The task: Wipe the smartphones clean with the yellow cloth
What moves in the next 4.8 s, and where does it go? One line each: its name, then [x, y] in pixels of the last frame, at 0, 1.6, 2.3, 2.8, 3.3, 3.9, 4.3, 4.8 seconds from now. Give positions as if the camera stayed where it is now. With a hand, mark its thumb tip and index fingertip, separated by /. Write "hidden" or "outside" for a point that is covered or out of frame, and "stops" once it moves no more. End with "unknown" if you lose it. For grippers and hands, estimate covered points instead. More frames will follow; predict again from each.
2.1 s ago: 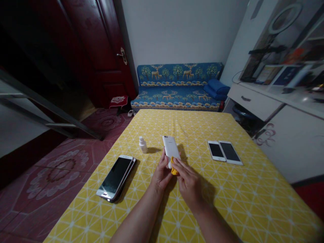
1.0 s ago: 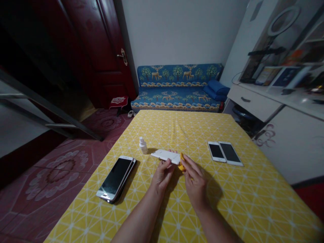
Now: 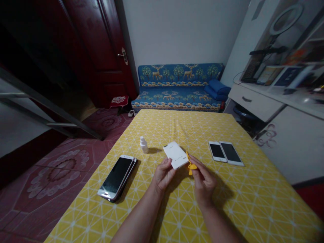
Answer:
white smartphone with white back: [176, 155] [193, 180] [190, 176] [186, 168] [186, 170] [177, 160] [176, 158] [181, 167]
yellow cloth: [191, 165] [209, 159] [192, 155] [201, 164] [199, 159] [177, 164] [173, 167] [185, 156]
left hand: [173, 159]/[175, 150] [185, 181]/[194, 168] [184, 176]/[192, 164] [184, 165]/[195, 168] [179, 160]/[198, 168] [171, 155]/[183, 159] [170, 154]/[185, 161] [176, 158]/[186, 159]
right hand: [194, 169]/[190, 161] [207, 162]/[204, 158] [197, 162]/[197, 154] [199, 159]/[199, 154] [199, 158]/[200, 153] [182, 173]/[171, 166] [180, 173]/[168, 167] [188, 163]/[186, 151]

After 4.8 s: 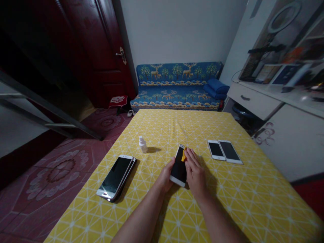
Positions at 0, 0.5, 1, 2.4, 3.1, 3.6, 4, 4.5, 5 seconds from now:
white smartphone with white back: [180, 166] [182, 169] [175, 156] [168, 156] [170, 154] [174, 156] [177, 155] [198, 149] hidden
yellow cloth: [184, 155] [183, 157] [173, 165] [179, 163] [188, 165] [189, 176] stops
left hand: [176, 157]/[185, 158] [180, 162]/[187, 164] [172, 156]/[179, 157] [167, 154]/[173, 148] [163, 152]/[170, 145] [171, 156]/[175, 149] [177, 161]/[177, 150] [181, 162]/[179, 149] [181, 159]/[181, 149]
right hand: [187, 162]/[185, 150] [189, 164]/[185, 151] [182, 172]/[169, 163] [186, 169]/[178, 162] [191, 166]/[187, 164] [188, 164]/[187, 156] [179, 168]/[184, 153] [197, 158]/[205, 149] unknown

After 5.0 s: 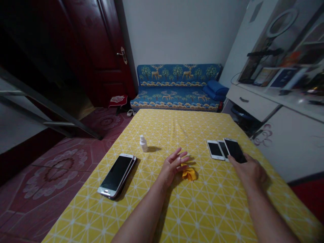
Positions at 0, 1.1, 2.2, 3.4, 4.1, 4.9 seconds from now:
white smartphone with white back: hidden [229, 151] [234, 161] stops
small white smartphone: [215, 150] [215, 150] [214, 148] [206, 154] [213, 157] [229, 149]
left hand: [181, 158]/[181, 149] [180, 156]/[181, 150] [174, 154]/[176, 150] stops

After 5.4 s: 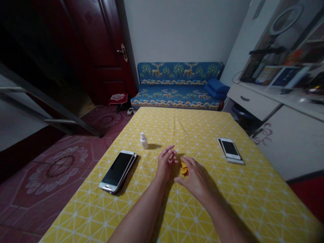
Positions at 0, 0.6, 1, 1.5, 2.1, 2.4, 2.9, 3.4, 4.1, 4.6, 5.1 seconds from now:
yellow cloth: [184, 169] [190, 165] [191, 166] [191, 166] [195, 162] [202, 162] [196, 161] [198, 162] [189, 159] [181, 161] [187, 158]
white smartphone with oval home button: [117, 169] [117, 169] [120, 166] [119, 163] [166, 166] [175, 161] [174, 165] [177, 165] [181, 167] [182, 171] [183, 168]
left hand: [173, 150]/[173, 146] [150, 157]/[152, 151] [123, 171]/[110, 157] [123, 169]/[108, 155] [174, 167]/[173, 161] [164, 148]/[180, 153] [165, 152]/[181, 156] [169, 153]/[184, 157] [175, 157]/[184, 159] [178, 160]/[187, 163] [177, 160]/[185, 159]
right hand: [180, 176]/[180, 159] [187, 163]/[184, 158] [188, 163]/[185, 158] [188, 164]/[185, 159] [195, 159]/[195, 154] [206, 157]/[203, 157] [196, 153]/[196, 153] [195, 156]/[194, 153] [191, 160]/[185, 150] [184, 162]/[177, 151] [192, 163]/[184, 148]

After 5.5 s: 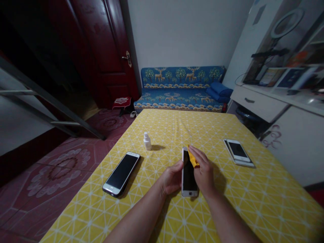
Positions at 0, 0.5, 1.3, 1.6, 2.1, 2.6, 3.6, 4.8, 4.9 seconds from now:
yellow cloth: [193, 158] [185, 166] [176, 180] [184, 180] [178, 185] [183, 176] [180, 173] [186, 164] [189, 163]
white smartphone with oval home button: [189, 171] [185, 173] [175, 156] [171, 156] [173, 157] [180, 164] [178, 162] [182, 171] [183, 172]
left hand: [184, 162]/[191, 160] [179, 158]/[190, 162] [167, 150]/[181, 158] [162, 149]/[175, 151] [164, 150]/[179, 153] [172, 153]/[186, 161] [170, 153]/[183, 159] [178, 157]/[188, 159] [179, 160]/[189, 161]
right hand: [198, 164]/[188, 148] [191, 167]/[178, 156] [179, 184]/[167, 176] [185, 183]/[174, 177] [181, 192]/[167, 183] [187, 179]/[175, 171] [187, 178]/[171, 167] [193, 167]/[182, 153] [194, 167]/[185, 152]

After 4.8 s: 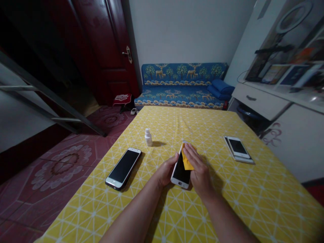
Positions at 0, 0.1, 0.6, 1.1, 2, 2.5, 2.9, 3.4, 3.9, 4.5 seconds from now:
yellow cloth: [187, 159] [189, 158] [179, 169] [183, 165] [181, 167] [171, 176] [183, 167] [194, 157] [197, 156] [184, 165]
white smartphone with oval home button: [183, 166] [184, 167] [178, 156] [180, 160] [172, 154] [171, 152] [174, 154] [181, 163] [182, 165] [174, 157]
left hand: [179, 153]/[189, 155] [180, 155]/[189, 156] [170, 148]/[183, 155] [174, 150]/[184, 155] [165, 146]/[176, 150] [163, 146]/[177, 152] [166, 148]/[177, 150] [177, 151]/[185, 156] [178, 154]/[182, 156] [172, 152]/[177, 154]
right hand: [194, 163]/[183, 148] [195, 162]/[186, 147] [185, 173]/[170, 163] [191, 171]/[175, 159] [191, 174]/[175, 162] [180, 183]/[162, 175] [191, 174]/[176, 165] [200, 162]/[190, 147] [201, 159]/[194, 146] [191, 170]/[178, 157]

